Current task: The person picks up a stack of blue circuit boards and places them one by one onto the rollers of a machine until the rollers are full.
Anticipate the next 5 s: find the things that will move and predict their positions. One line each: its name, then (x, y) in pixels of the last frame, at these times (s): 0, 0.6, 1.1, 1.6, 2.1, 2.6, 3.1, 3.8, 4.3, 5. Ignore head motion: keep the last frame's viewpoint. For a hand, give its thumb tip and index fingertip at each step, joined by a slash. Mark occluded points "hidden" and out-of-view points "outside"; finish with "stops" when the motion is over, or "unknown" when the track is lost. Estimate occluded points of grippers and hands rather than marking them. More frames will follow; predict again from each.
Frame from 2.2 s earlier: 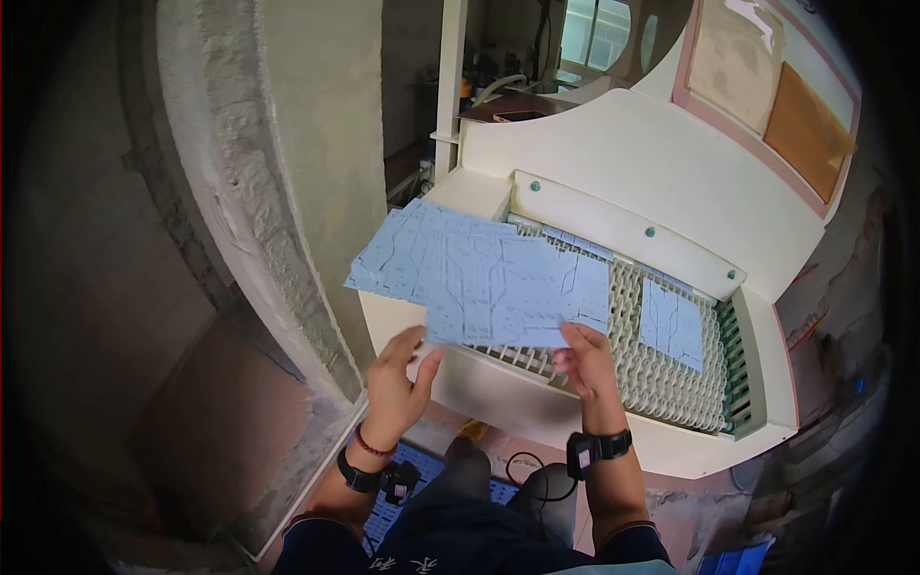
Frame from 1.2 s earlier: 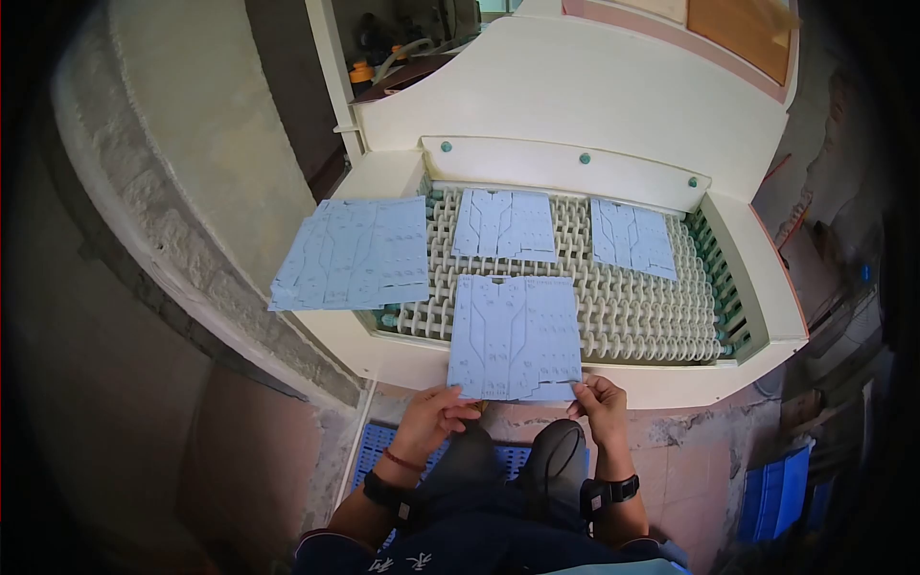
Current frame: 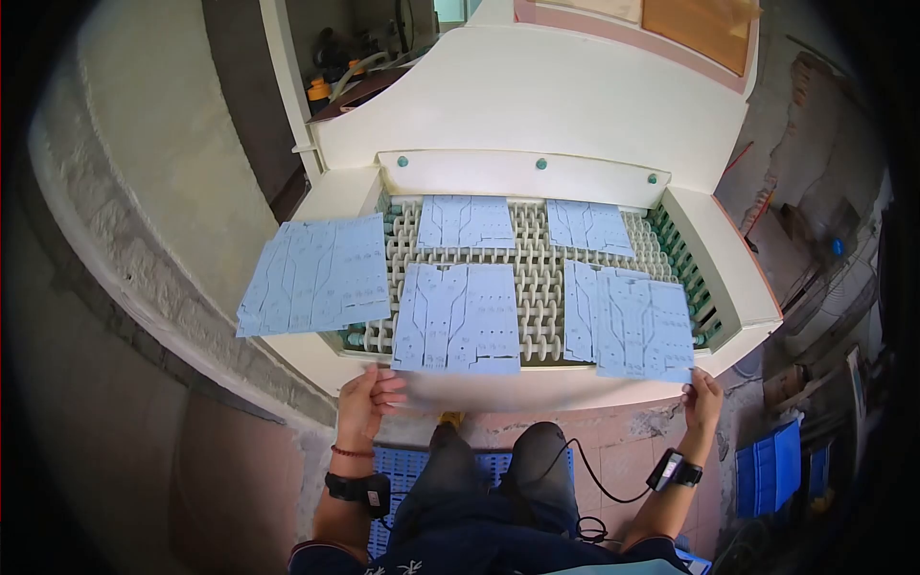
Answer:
blue circuit board: (457, 318) (438, 239) stops
blue circuit board: (604, 313) (586, 278) (562, 233) stops
blue circuit board: (643, 326) (561, 275) (353, 279) (355, 286) (424, 348) (475, 371) (474, 372) (581, 362) (621, 345) (593, 304)
blue circuit board: hidden hidden hidden hidden (288, 385) (422, 380) (427, 377) (427, 357) (449, 345) (315, 371)
blue circuit board: hidden hidden hidden hidden hidden hidden hidden (577, 362) (607, 341) (598, 301)
left hand: (371, 367)/(389, 374) (300, 400)/(314, 400) (284, 429)/(297, 431) (300, 431)/(311, 432) (356, 422)/(396, 417) (422, 431)/(445, 427) (420, 430)/(440, 429) (395, 403)/(417, 407) (383, 386)/(409, 390) (354, 410)/(374, 409)
right hand: (697, 372)/(691, 368) (632, 347)/(622, 336) (419, 301)/(414, 302) (415, 308)/(407, 307) (524, 378)/(511, 377) (557, 411)/(548, 405) (555, 418)/(549, 402) (646, 403)/(640, 396) (674, 388)/(669, 383) (667, 375)/(658, 356)

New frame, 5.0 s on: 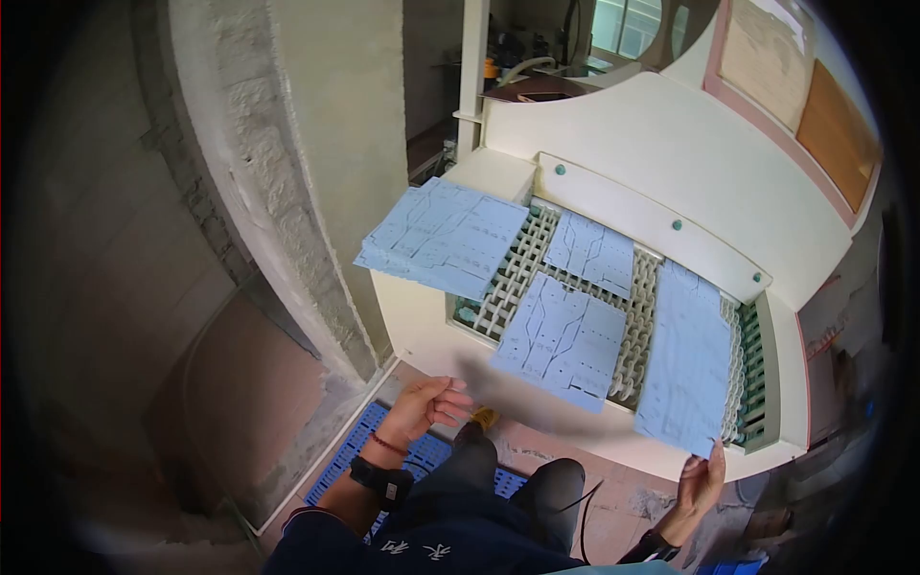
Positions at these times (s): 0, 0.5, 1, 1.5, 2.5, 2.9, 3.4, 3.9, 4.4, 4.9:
blue circuit board: (686, 367) (513, 258) (472, 245) (471, 243) (518, 260) (558, 299) (610, 377) (597, 383) (711, 407) (692, 382)
blue circuit board: (685, 365) (696, 315) stops
blue circuit board: hidden hidden hidden hidden (478, 250) (537, 293) (587, 377) (571, 370) (582, 353) (570, 328)
left hand: (442, 379)/(460, 385) (409, 391)/(425, 396) (358, 310)/(347, 295) (393, 247)/(367, 236) (430, 295)/(399, 271) (415, 339)/(397, 311) (509, 408)/(535, 414) (478, 391)/(495, 392) (484, 364)/(497, 367) (466, 360)/(483, 372)
right hand: (718, 451)/(717, 433) (567, 306)/(564, 296) (509, 296)/(513, 289) (501, 289)/(503, 282) (539, 320)/(540, 301) (618, 379)/(613, 359) (628, 458)/(627, 439) (625, 451)/(619, 441) (709, 474)/(704, 467) (717, 483)/(711, 477)

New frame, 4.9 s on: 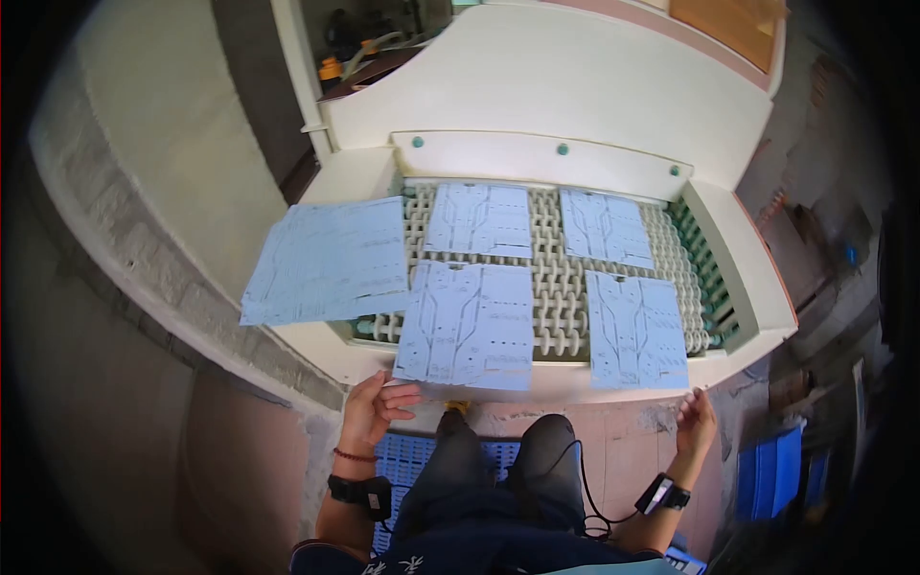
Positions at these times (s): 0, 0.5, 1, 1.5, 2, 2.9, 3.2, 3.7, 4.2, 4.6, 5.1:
blue circuit board: hidden hidden hidden hidden (296, 282) (518, 300) (517, 286) (517, 282) (516, 333) (510, 329) (510, 322)
blue circuit board: hidden hidden hidden (327, 264) (341, 270) (522, 300) (512, 295) (508, 293) (495, 351) (493, 345) (552, 335)
left hand: (376, 372)/(400, 375) (274, 364)/(277, 352) (252, 298)/(234, 291) (262, 301)/(239, 294) (266, 323)/(238, 307) (442, 362)/(455, 350) (439, 357)/(451, 349) (438, 358)/(449, 347) (416, 401)/(428, 395) (415, 395)/(424, 387) (417, 380)/(424, 370)
right hand: (706, 394)/(697, 390) (682, 370)/(671, 367) (451, 295)/(446, 302) (392, 284)/(393, 290) (411, 291)/(408, 295) (576, 368)/(572, 362) (566, 367)/(564, 359) (565, 365)/(563, 357) (548, 418)/(545, 404) (548, 408)/(550, 393) (602, 380)/(597, 378)

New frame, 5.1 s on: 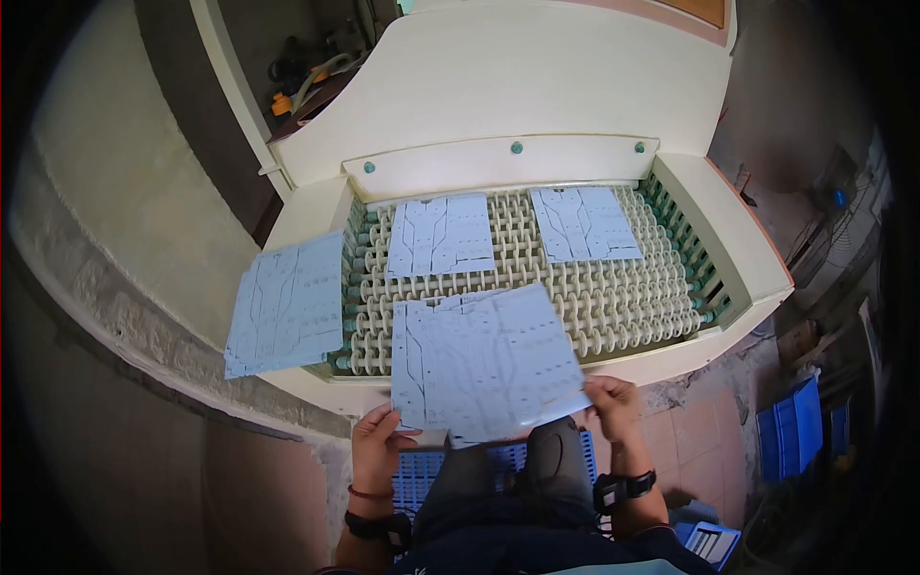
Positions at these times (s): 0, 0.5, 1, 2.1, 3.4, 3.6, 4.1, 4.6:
blue circuit board: (448, 365) (445, 343) (415, 252) stops
blue circuit board: (507, 364) (642, 332) (565, 276) stops
blue circuit board: hidden hidden hidden hidden (439, 400) (435, 401) (428, 400) (420, 403)
blue circuit board: hidden hidden hidden (283, 305) (468, 381) (462, 384) (456, 387) (450, 385)
left hand: (396, 414)/(403, 403) (370, 391)/(381, 387) (280, 409)/(287, 402) (250, 357)/(228, 354) (416, 427)/(436, 422) (411, 429)/(431, 423) (406, 434)/(427, 430) (392, 432)/(412, 430)
right hand: (587, 387)/(582, 386) (692, 353)/(684, 357) (720, 366)/(714, 361) (340, 321)/(350, 332) (547, 415)/(545, 425) (539, 419)/(534, 427) (533, 424)/(527, 432) (527, 414)/(518, 417)

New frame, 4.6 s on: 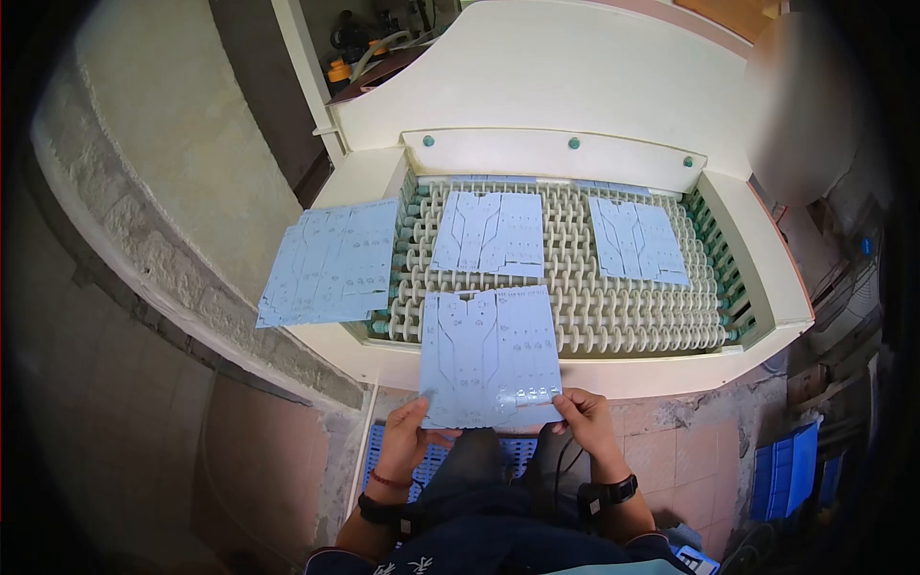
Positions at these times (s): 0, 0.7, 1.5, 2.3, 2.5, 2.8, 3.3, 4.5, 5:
blue circuit board: (487, 358) (489, 335) (479, 225) stops
blue circuit board: (493, 358) (675, 342) (627, 241) stops
blue circuit board: hidden hidden hidden hidden hidden hidden (318, 285) (479, 383) (478, 376)
blue circuit board: hidden hidden hidden hidden (330, 264) (340, 261) (360, 263) (493, 379) (491, 371)
left hand: (424, 400)/(442, 401) (416, 364)/(437, 367) (270, 356)/(278, 344) (285, 317)/(254, 308) (294, 327)/(262, 317) (303, 333)/(276, 322) (319, 341)/(287, 325) (418, 427)/(441, 412) (408, 418)/(432, 411)
right hand: (557, 399)/(547, 402) (715, 381)/(704, 385) (747, 379)/(738, 377) (437, 310)/(440, 319) (407, 276)/(409, 288) (407, 277)/(410, 282) (442, 278)/(440, 282) (568, 427)/(561, 421) (570, 419)/(558, 421)

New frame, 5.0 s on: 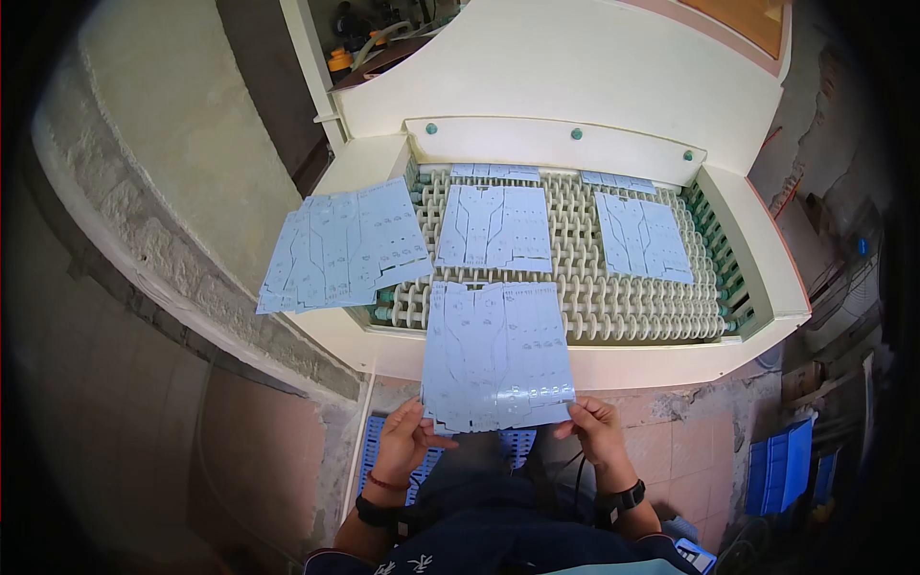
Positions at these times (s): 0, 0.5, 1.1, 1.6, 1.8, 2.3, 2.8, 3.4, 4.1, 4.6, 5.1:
blue circuit board: (493, 356) (506, 336) (522, 318) (452, 309) stops
blue circuit board: (499, 355) (658, 346) (689, 324) (631, 318) stops
small bunch of blue circuit boards: hidden hidden hidden hidden hidden (346, 247) (340, 248) (366, 254) (525, 302) (541, 353) (494, 357)
left hand: (412, 406)/(437, 398) (414, 386)/(435, 381) (405, 373)/(430, 370) (380, 379)/(405, 374) (329, 374)/(339, 361) (264, 294)/(239, 287) (285, 300)/(263, 295) (331, 325)/(292, 313) (377, 399)/(374, 373) (461, 416)/(481, 405) (412, 408)/(431, 401)
right hand: (575, 406)/(563, 407) (701, 395)/(689, 399) (721, 375)/(707, 378) (728, 386)/(718, 388) (734, 379)/(720, 383) (541, 295)/(534, 298) (405, 260)/(409, 270) (432, 284)/(444, 277) (616, 355)/(608, 349) (613, 402)/(607, 398) (563, 414)/(557, 404)

